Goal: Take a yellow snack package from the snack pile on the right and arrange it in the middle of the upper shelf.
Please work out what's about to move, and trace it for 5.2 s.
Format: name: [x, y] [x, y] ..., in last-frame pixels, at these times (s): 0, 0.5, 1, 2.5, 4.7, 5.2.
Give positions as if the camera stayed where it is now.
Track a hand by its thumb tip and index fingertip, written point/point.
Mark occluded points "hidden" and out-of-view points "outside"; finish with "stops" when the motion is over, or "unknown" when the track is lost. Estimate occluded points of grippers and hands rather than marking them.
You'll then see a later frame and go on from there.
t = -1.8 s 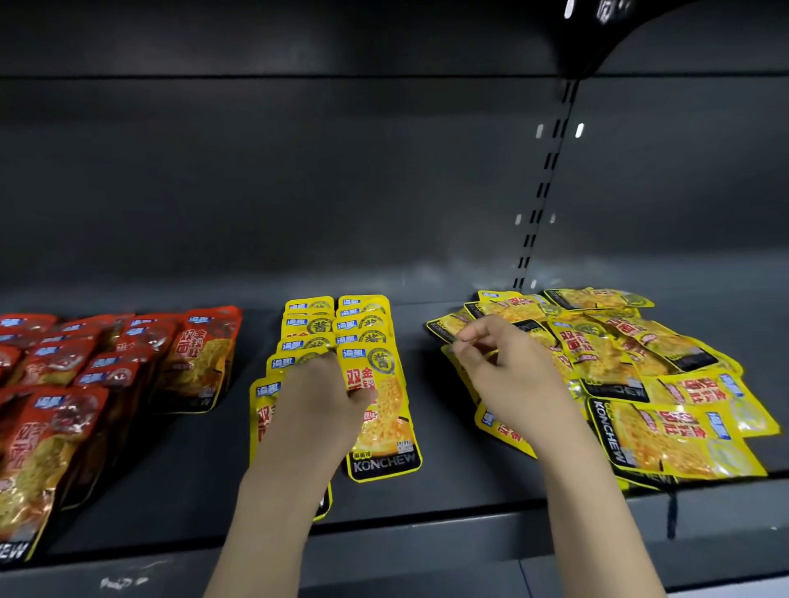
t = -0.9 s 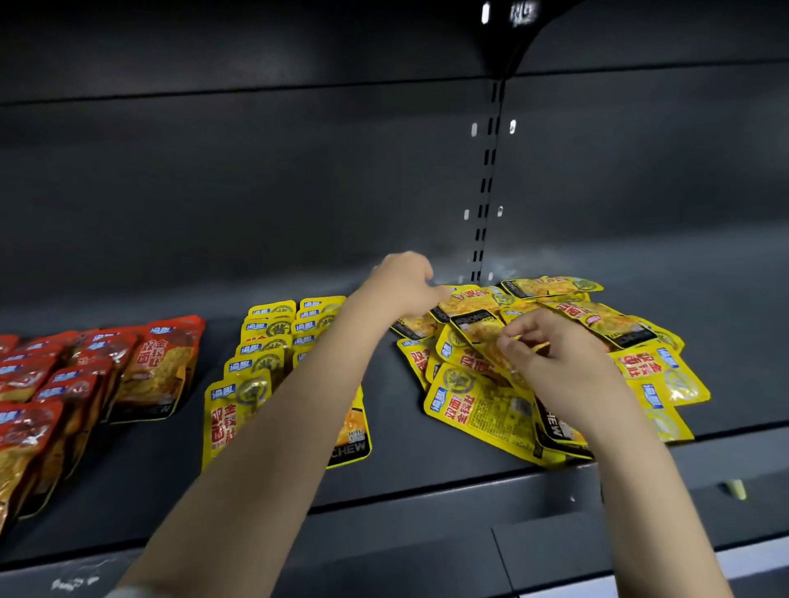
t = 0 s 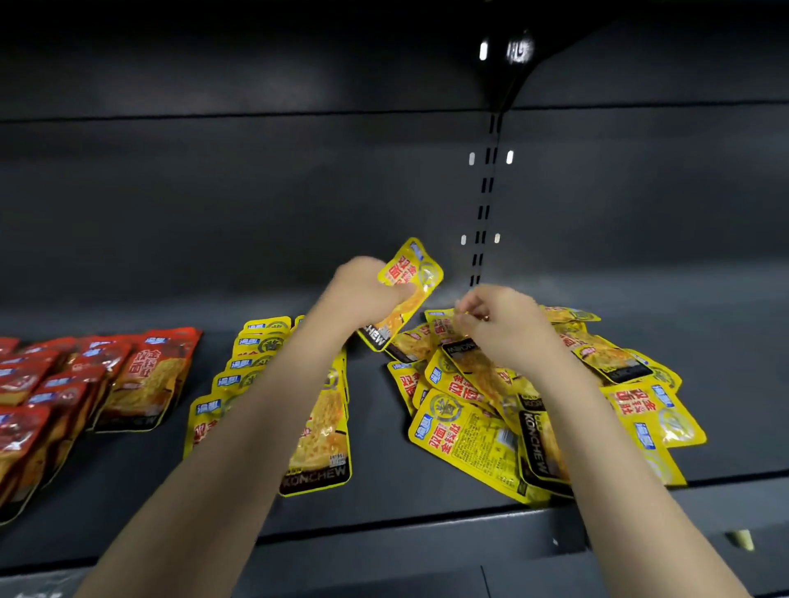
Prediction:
yellow snack package: [402, 293] [329, 321] [300, 328] [261, 368] hidden [315, 454]
yellow snack package: [412, 344] [412, 344] [406, 346] [419, 307] [388, 359] [381, 300]
left hand: [414, 284]/[398, 298] [338, 297]/[342, 320] [303, 302]/[312, 326] [261, 342]/[281, 358] unknown
right hand: [455, 314]/[454, 317] [425, 338]/[410, 327] [425, 344]/[425, 332] [397, 352]/[384, 314] [402, 327]/[395, 325] [400, 268]/[403, 268]

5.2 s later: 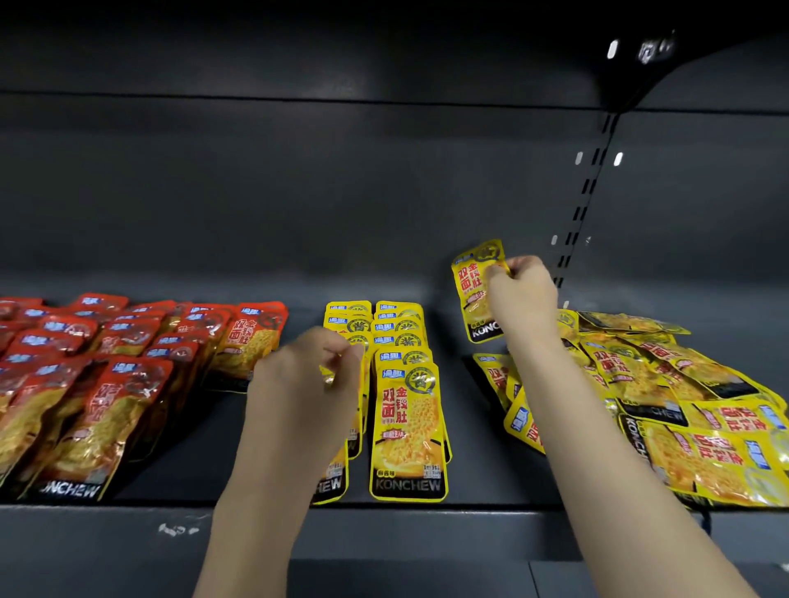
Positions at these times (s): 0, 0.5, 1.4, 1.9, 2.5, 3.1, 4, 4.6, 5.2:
yellow snack package: [482, 291] [454, 329] [446, 341] [464, 352] stops
yellow snack package: [496, 376] [496, 376] [496, 376] [496, 376] [496, 376] [495, 382] [518, 354] [509, 348] [439, 316]
yellow snack package: hidden [572, 373] [572, 373] [572, 373] [572, 373] [572, 373] [572, 373] [582, 378] [568, 332]
left hand: [354, 338]/[356, 355] [342, 334]/[341, 361] [333, 320]/[329, 348] [492, 304]/[478, 318] [495, 386]/[501, 342] [505, 370]/[508, 360] [484, 322]/[508, 278] [497, 349]/[489, 373] [433, 310]/[424, 334]
right hand: [499, 262]/[499, 262] [464, 303]/[476, 303] [471, 323]/[477, 320] [531, 290]/[513, 289] [652, 351]/[632, 340] [641, 356]/[622, 344] [575, 375]/[582, 343] [566, 377]/[580, 348] [555, 368]/[570, 306]

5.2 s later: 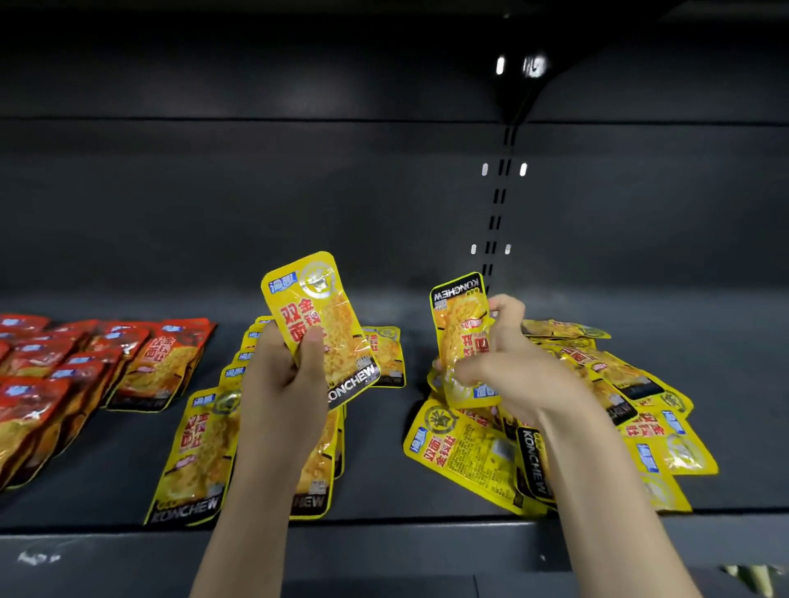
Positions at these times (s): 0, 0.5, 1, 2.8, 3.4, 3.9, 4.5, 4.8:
yellow snack package: [322, 329] [277, 325] [262, 324] [392, 383] [394, 383] [381, 383] stops
yellow snack package: [465, 340] [412, 295] [380, 317] [381, 336] hidden hidden hidden hidden
yellow snack package: [472, 337] [472, 337] [472, 337] [472, 337] [472, 337] [472, 337] [473, 327] [458, 285]
left hand: [313, 323]/[311, 347] [271, 316]/[285, 332] [252, 308]/[273, 328] [360, 367]/[358, 349] [400, 367]/[379, 352] [425, 325]/[410, 308] [490, 340]/[459, 332] [461, 281]/[452, 283]
right hand: [453, 377]/[468, 315] [416, 312]/[435, 295] [365, 284]/[384, 285] [514, 354]/[511, 367] [520, 356]/[513, 365] [532, 353]/[530, 367] [571, 376]/[572, 389] [535, 363]/[534, 374]

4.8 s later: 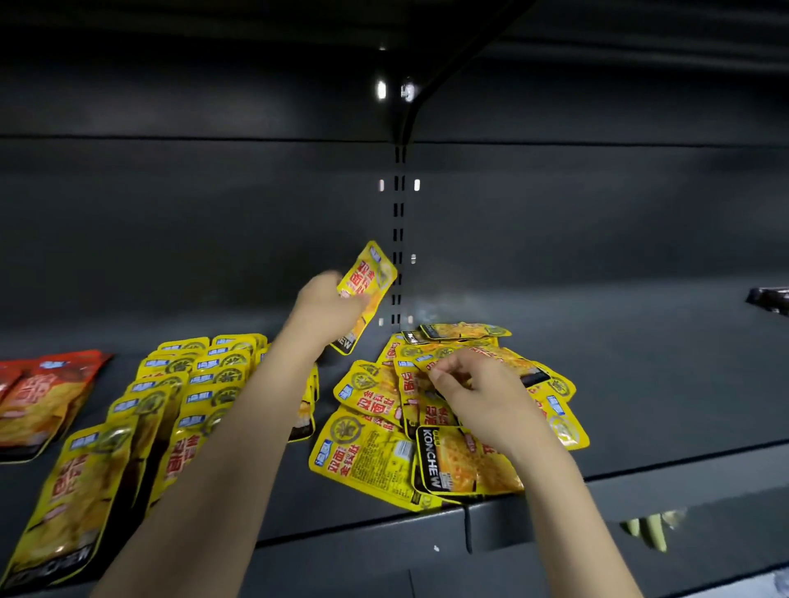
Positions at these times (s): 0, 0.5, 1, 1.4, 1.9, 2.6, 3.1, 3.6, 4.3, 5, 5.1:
yellow snack package: [362, 296] [242, 364] [230, 368] [224, 367] [166, 363] [140, 367] [130, 374] [194, 381] [275, 421] [278, 434] [278, 434]
yellow snack package: [371, 393] [371, 393] [368, 387] [360, 306] [322, 341] [307, 328] [280, 402] [284, 411] [277, 357] hidden hidden
left hand: [365, 292]/[358, 294] [254, 344]/[262, 348] [243, 349]/[251, 346] [239, 350]/[245, 348] [183, 346]/[201, 347] [157, 351]/[173, 340] [142, 354]/[161, 346] [189, 377]/[203, 376] [256, 387]/[241, 396] [377, 383]/[364, 353] [379, 369]/[364, 334]
right hand: [431, 365]/[430, 375] [359, 368]/[373, 348] [359, 422]/[365, 365] [348, 326]/[356, 294] [306, 330]/[313, 322] [287, 341]/[316, 346] [295, 396]/[286, 368] [315, 381]/[308, 366] [370, 371]/[361, 363] [415, 366]/[407, 351] [425, 367]/[416, 352]

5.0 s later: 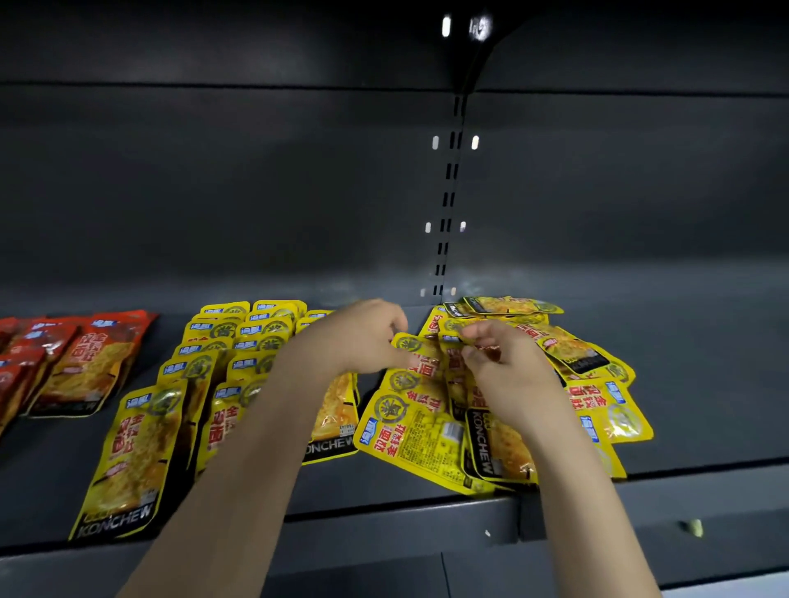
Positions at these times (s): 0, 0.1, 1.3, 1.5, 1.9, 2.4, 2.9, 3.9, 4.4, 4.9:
yellow snack package: [417, 358] [416, 359] [338, 293] [276, 316] [241, 323] [232, 330] [264, 325] [146, 380] [177, 389] [315, 436]
yellow snack package: [413, 387] [413, 387] [413, 387] [413, 387] [416, 395] [426, 399] [445, 351] [317, 413] [318, 425] [345, 414]
left hand: [424, 359]/[409, 326] [425, 344]/[407, 306] [266, 256]/[280, 260] [206, 303]/[219, 281] [199, 322]/[189, 307] [221, 326]/[156, 283] [248, 316]/[249, 327] [103, 333]/[119, 327] [177, 353]/[154, 402] [317, 383]/[313, 385]
right hand: [465, 343]/[455, 327] [475, 345]/[465, 329] [436, 332]/[430, 322] [393, 354]/[400, 346] [384, 385]/[411, 365] [396, 409]/[438, 392] [452, 290]/[475, 316] [311, 346]/[349, 369] [312, 356]/[347, 384] [407, 346]/[411, 361]

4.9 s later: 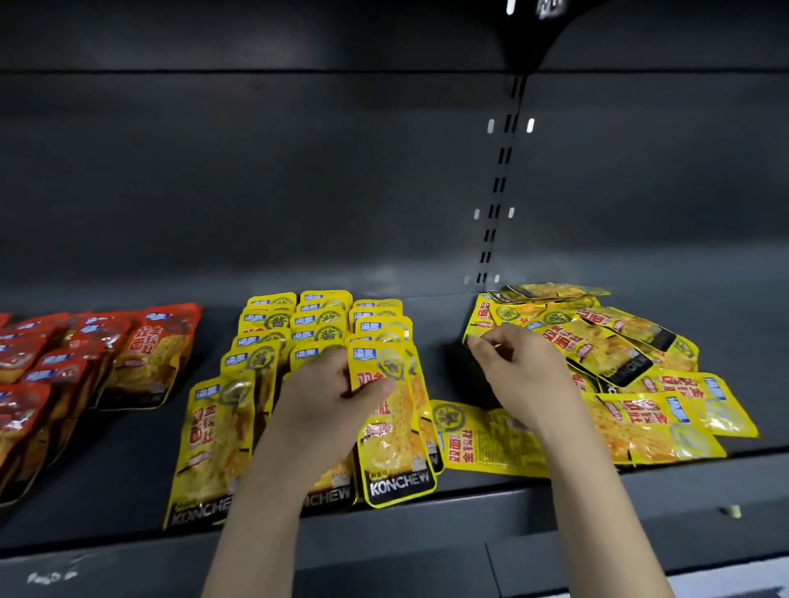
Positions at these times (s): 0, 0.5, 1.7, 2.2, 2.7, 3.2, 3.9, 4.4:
yellow snack package: [491, 440] [491, 440] [513, 276] [439, 295] [386, 295] [360, 290] [308, 300] [322, 300]
yellow snack package: [485, 319] [485, 319] [485, 319] [485, 319] [490, 323] [483, 300] [461, 256] [467, 282]
left hand: [392, 370]/[384, 373] [460, 374]/[434, 314] [486, 287]/[468, 279] [427, 289]/[417, 291] [376, 274]/[369, 293] [355, 259]/[377, 258] [311, 258]/[326, 275] [297, 251]/[336, 289]
right hand: [471, 333]/[472, 347] [513, 329]/[504, 337] [538, 289]/[528, 300] [464, 298]/[471, 289] [473, 279]/[476, 276] [469, 250]/[489, 268] [484, 234]/[483, 249] [462, 236]/[491, 248]

